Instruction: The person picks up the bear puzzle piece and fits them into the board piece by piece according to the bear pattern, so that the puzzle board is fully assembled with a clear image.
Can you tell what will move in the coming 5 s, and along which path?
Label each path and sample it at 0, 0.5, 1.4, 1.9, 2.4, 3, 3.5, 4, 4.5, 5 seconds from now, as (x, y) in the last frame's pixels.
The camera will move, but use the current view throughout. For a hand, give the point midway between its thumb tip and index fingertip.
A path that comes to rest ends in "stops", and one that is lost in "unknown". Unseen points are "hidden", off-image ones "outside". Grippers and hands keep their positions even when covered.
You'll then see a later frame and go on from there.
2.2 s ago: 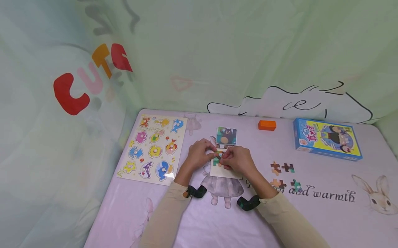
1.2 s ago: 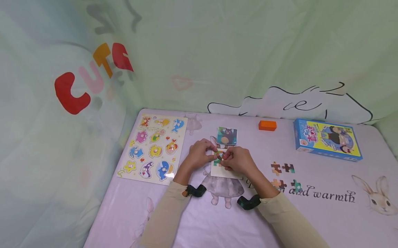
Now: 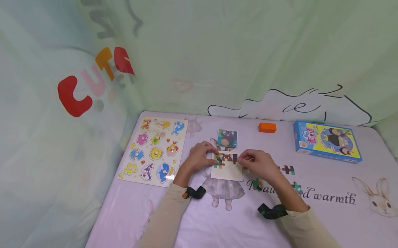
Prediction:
orange-brown bear body jigsaw piece: hidden hidden (275, 169) (276, 168) (276, 168) (275, 168) (275, 168) (267, 169) (250, 166) (237, 167)
right hand: (247, 160) (268, 158) (284, 168) (284, 169) (284, 169) (283, 168) (283, 168) (273, 163) (259, 162) (245, 161)

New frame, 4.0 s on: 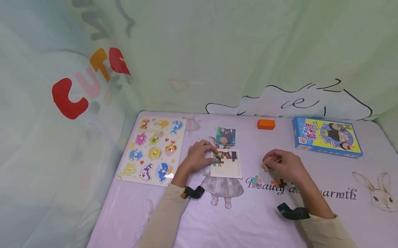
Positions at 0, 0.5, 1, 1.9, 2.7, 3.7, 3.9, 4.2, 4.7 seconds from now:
orange-brown bear body jigsaw piece: (266, 166) (248, 164) (236, 165) (225, 164) stops
right hand: (272, 160) (257, 160) (243, 158) (236, 159) stops

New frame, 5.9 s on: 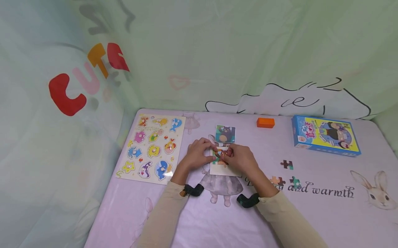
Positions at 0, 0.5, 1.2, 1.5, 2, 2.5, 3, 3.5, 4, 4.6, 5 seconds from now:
right hand: (234, 157) (233, 159) (234, 159) (234, 160) (235, 160) (235, 160) (235, 160) (235, 160) (234, 160) (239, 159) (246, 156)

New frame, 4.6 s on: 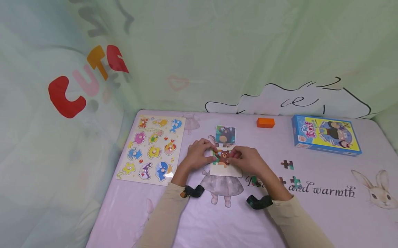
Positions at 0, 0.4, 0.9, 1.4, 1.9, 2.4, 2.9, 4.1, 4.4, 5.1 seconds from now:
dark brown and teal jigsaw piece: (287, 165) (287, 165) (287, 165) (287, 165) (287, 164) (288, 163) (289, 163) (270, 161) (256, 161) (238, 161)
right hand: (239, 159) (246, 156) (265, 154) (288, 157) (295, 162) (296, 164) (297, 165) (279, 159) (269, 159) (251, 158)

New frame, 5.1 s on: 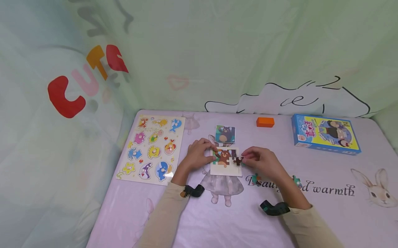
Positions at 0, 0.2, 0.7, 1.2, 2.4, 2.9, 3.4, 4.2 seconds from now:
left hand: (225, 155) (225, 155) (225, 155) (225, 155) (225, 154) (225, 155) (236, 154) (238, 155)

